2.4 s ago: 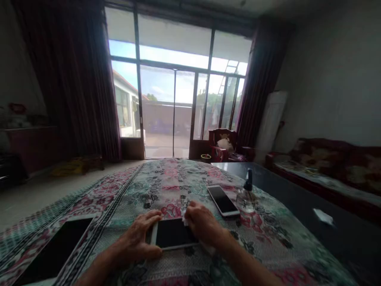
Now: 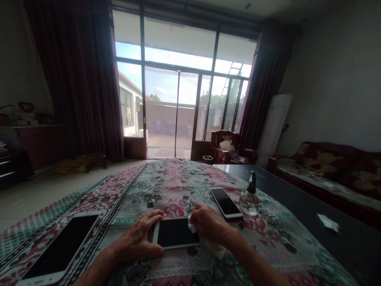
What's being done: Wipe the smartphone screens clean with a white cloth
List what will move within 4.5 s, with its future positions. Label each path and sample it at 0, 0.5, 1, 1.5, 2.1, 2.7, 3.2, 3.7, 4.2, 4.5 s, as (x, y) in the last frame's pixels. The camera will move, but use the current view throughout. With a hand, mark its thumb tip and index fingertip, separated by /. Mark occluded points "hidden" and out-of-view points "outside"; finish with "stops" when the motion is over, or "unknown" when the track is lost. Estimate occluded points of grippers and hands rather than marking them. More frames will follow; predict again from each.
white cloth: (193, 225) (206, 242) (205, 233) (213, 242) (193, 219) (192, 225) (177, 228) (191, 220) (176, 229) (182, 224)
right hand: (197, 223)/(191, 226) (203, 229)/(197, 233) (199, 217)/(194, 219) (204, 227)/(197, 229) (196, 217)/(192, 222) (197, 223)/(191, 225) (181, 227)/(178, 232) (196, 218)/(191, 221) (180, 229)/(177, 232) (186, 222)/(182, 227)

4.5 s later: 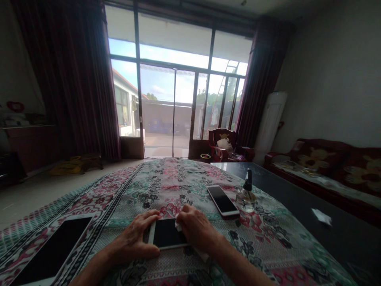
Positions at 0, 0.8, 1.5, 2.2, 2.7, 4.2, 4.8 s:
white smartphone: (172, 232) (173, 232) (173, 232) (173, 232) (172, 232) (176, 225) (176, 223)
white cloth: (179, 224) (179, 223) (177, 222) (186, 215) (167, 221) (158, 222) (162, 237)
left hand: (154, 252)/(162, 218) (153, 251)/(161, 219) (153, 252)/(160, 218) (148, 257)/(159, 217) (149, 254)/(158, 216) (150, 240)/(157, 213) (145, 244)/(158, 213)
right hand: (182, 222)/(179, 226) (183, 222)/(180, 225) (180, 222)/(177, 227) (188, 215)/(184, 219) (171, 233)/(163, 227) (162, 236)/(155, 228) (166, 240)/(157, 243)

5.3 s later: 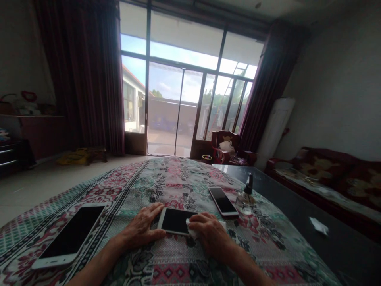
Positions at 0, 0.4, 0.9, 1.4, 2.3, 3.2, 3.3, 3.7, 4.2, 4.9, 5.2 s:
white cloth: (191, 227) (173, 231) (176, 228) (192, 217) (191, 217) (191, 218) (192, 216) (189, 224) (187, 223) (175, 236) (187, 227)
left hand: (164, 232)/(165, 207) (165, 231)/(165, 207) (163, 223)/(162, 206) (160, 221)/(159, 213) (161, 224)/(164, 214) (164, 228)/(165, 217) (166, 226)/(165, 215) (167, 216)/(169, 212) stops
right hand: (198, 230)/(186, 228) (175, 237)/(169, 235) (178, 236)/(174, 232) (198, 220)/(190, 215) (199, 222)/(188, 214) (200, 222)/(188, 214) (200, 223)/(189, 215) (199, 229)/(187, 224) (192, 226)/(186, 222) (181, 238)/(177, 239) (193, 230)/(190, 230)

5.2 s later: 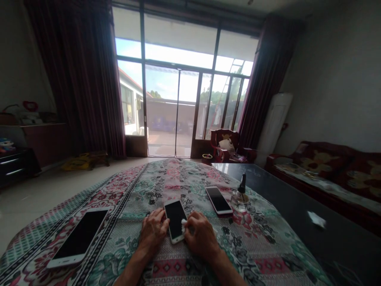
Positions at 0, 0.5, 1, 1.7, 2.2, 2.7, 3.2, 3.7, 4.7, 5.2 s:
white smartphone: (176, 220) (176, 216) (176, 220) (175, 219) (176, 219) (175, 219) (175, 220) (171, 223) (174, 224) (175, 231)
white cloth: (184, 226) (172, 233) (184, 222) (178, 218) (176, 220) (174, 225) (183, 217) (179, 218) (181, 216) (179, 220)
left hand: (166, 218)/(167, 211) (166, 218)/(168, 212) (166, 218)/(168, 212) (166, 225)/(168, 211) (166, 229)/(166, 211) (165, 231)/(166, 211) (164, 230)/(166, 211) (158, 226)/(164, 208) (164, 227)/(166, 213) (165, 236)/(171, 213)
right hand: (189, 228)/(186, 228) (177, 237)/(174, 238) (184, 224)/(183, 228) (179, 221)/(175, 218) (179, 222)/(175, 222) (178, 225)/(174, 227) (186, 220)/(181, 218) (184, 221)/(177, 219) (186, 220)/(178, 216) (186, 221)/(176, 219)

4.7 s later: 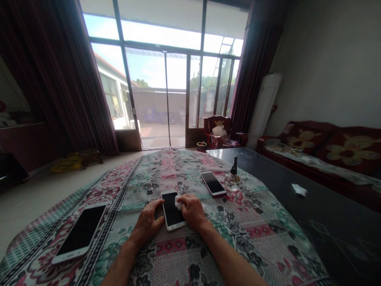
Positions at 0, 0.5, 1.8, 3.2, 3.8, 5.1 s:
white smartphone: (173, 210) (174, 215) (168, 217) (161, 202) stops
white cloth: (179, 202) (177, 205) (178, 203) (173, 195) (171, 198) (180, 191)
left hand: (164, 214)/(165, 201) (165, 221)/(168, 200) (173, 230)/(176, 203) (163, 208)/(164, 192) (163, 210)/(165, 193) (165, 212)/(164, 191)
right hand: (184, 205)/(176, 202) (184, 206)/(174, 205) (184, 202)/(176, 202) (177, 196)/(176, 192) (174, 196)/(173, 197) (182, 189)/(181, 189)

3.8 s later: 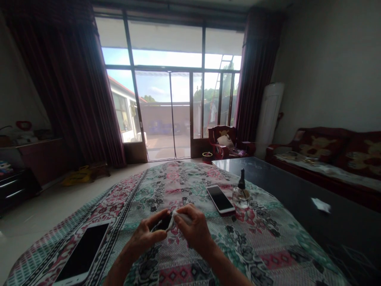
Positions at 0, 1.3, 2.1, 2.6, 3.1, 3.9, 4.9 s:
white smartphone: (163, 224) (163, 223) (165, 223) (164, 223) (165, 223) (165, 223) (167, 232)
white cloth: (174, 218) (184, 210) (176, 214) (174, 217) (176, 216) (176, 215) (184, 212)
left hand: (166, 231)/(168, 211) (169, 234)/(168, 209) (166, 232)/(170, 209) (166, 232)/(170, 210) (166, 233)/(171, 210) (166, 233)/(171, 211) (173, 247)/(174, 216)
right hand: (177, 216)/(177, 217) (186, 207)/(185, 207) (178, 214)/(178, 212) (176, 217)/(176, 215) (177, 216)/(176, 214) (178, 216)/(177, 214) (184, 209)/(184, 211)

